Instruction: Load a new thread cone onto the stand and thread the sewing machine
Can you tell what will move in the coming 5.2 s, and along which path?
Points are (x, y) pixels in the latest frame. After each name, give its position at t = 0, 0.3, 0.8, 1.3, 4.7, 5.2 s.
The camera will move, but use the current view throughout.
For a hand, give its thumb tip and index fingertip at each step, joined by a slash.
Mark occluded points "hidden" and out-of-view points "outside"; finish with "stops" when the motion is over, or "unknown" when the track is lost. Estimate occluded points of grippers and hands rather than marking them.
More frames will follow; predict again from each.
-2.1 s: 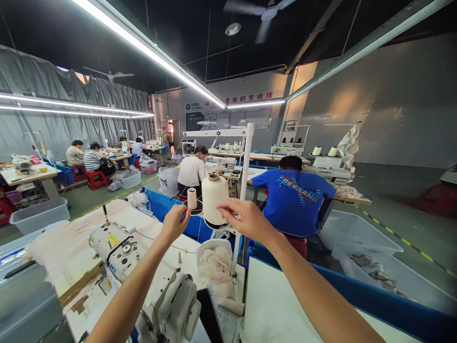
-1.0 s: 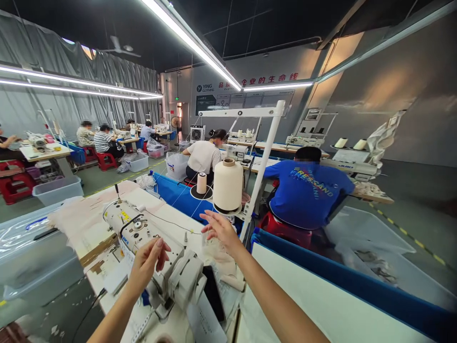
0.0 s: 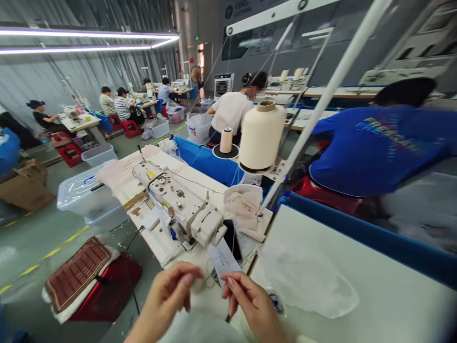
white thread strand: (212, 276) (221, 289) (210, 272) (202, 263) (220, 235) (217, 230)
left hand: (188, 275)/(197, 274) (220, 281)/(224, 267) (198, 249)/(197, 260) (187, 235)/(187, 245) (223, 236)/(215, 236) (223, 230)/(215, 231)
right hand: (227, 276)/(219, 281) (217, 296)/(210, 313) (224, 288)/(217, 300) (219, 284)/(217, 300) unknown

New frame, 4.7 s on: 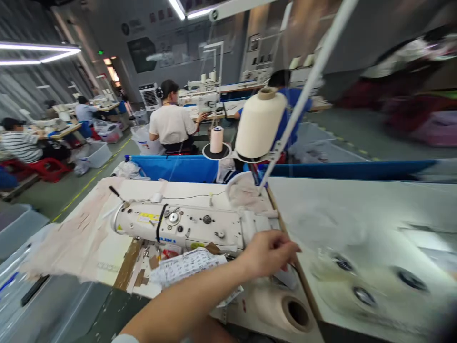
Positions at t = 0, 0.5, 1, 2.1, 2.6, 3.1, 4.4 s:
red and yellow scissors: hidden hidden (398, 342) outside hidden hidden hidden
white thread strand: (297, 249) (299, 247) (316, 243) (338, 258) (322, 256) (288, 238) (284, 233)
left hand: (299, 248)/(294, 254) (315, 244)/(290, 248) (333, 239)/(304, 247) (360, 258)/(319, 263) (341, 253)/(309, 258) unknown

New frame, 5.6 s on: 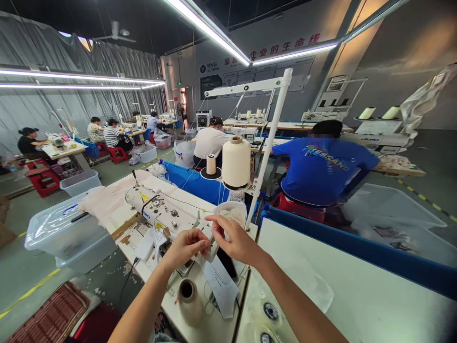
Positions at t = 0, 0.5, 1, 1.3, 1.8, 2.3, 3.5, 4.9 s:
white thread strand: (209, 238) (206, 231) (209, 229) (203, 232) (206, 230) (212, 225) (214, 216) (210, 220)
left hand: (211, 241)/(207, 246) (203, 232)/(203, 239) (209, 229)/(213, 231) (206, 231)/(212, 236) (212, 232)/(209, 236) (209, 228)/(207, 234) (216, 218)/(220, 222) (212, 218)/(208, 227)
right hand: (213, 232)/(204, 221) (210, 230)/(210, 237) (211, 231)/(213, 241) (209, 229)/(206, 233) (210, 227)/(207, 233) (214, 221)/(210, 221) (216, 218)/(213, 218) (215, 223)/(211, 223)

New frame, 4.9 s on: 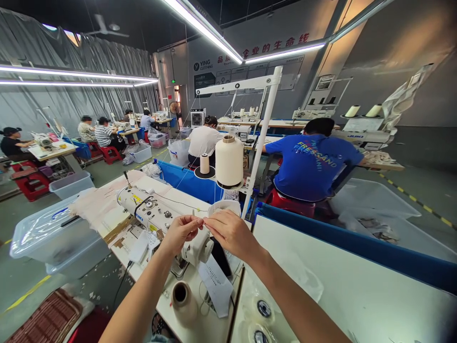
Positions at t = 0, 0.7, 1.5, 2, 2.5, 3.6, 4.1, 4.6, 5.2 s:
left hand: (204, 219)/(201, 228) (205, 221)/(201, 227) (206, 224)/(201, 227) (201, 221)/(197, 224) (194, 222)/(188, 225) (191, 222)/(184, 225) (195, 225)/(188, 226) (197, 224)/(192, 226) (175, 238)/(175, 231)
right hand: (208, 223)/(204, 224) (208, 222)/(208, 227) (207, 222)/(207, 229) (206, 222)/(207, 228) (210, 223)/(209, 230) (211, 223)/(212, 230) (213, 220)/(213, 228) (212, 219)/(212, 226) (294, 279)/(281, 262)

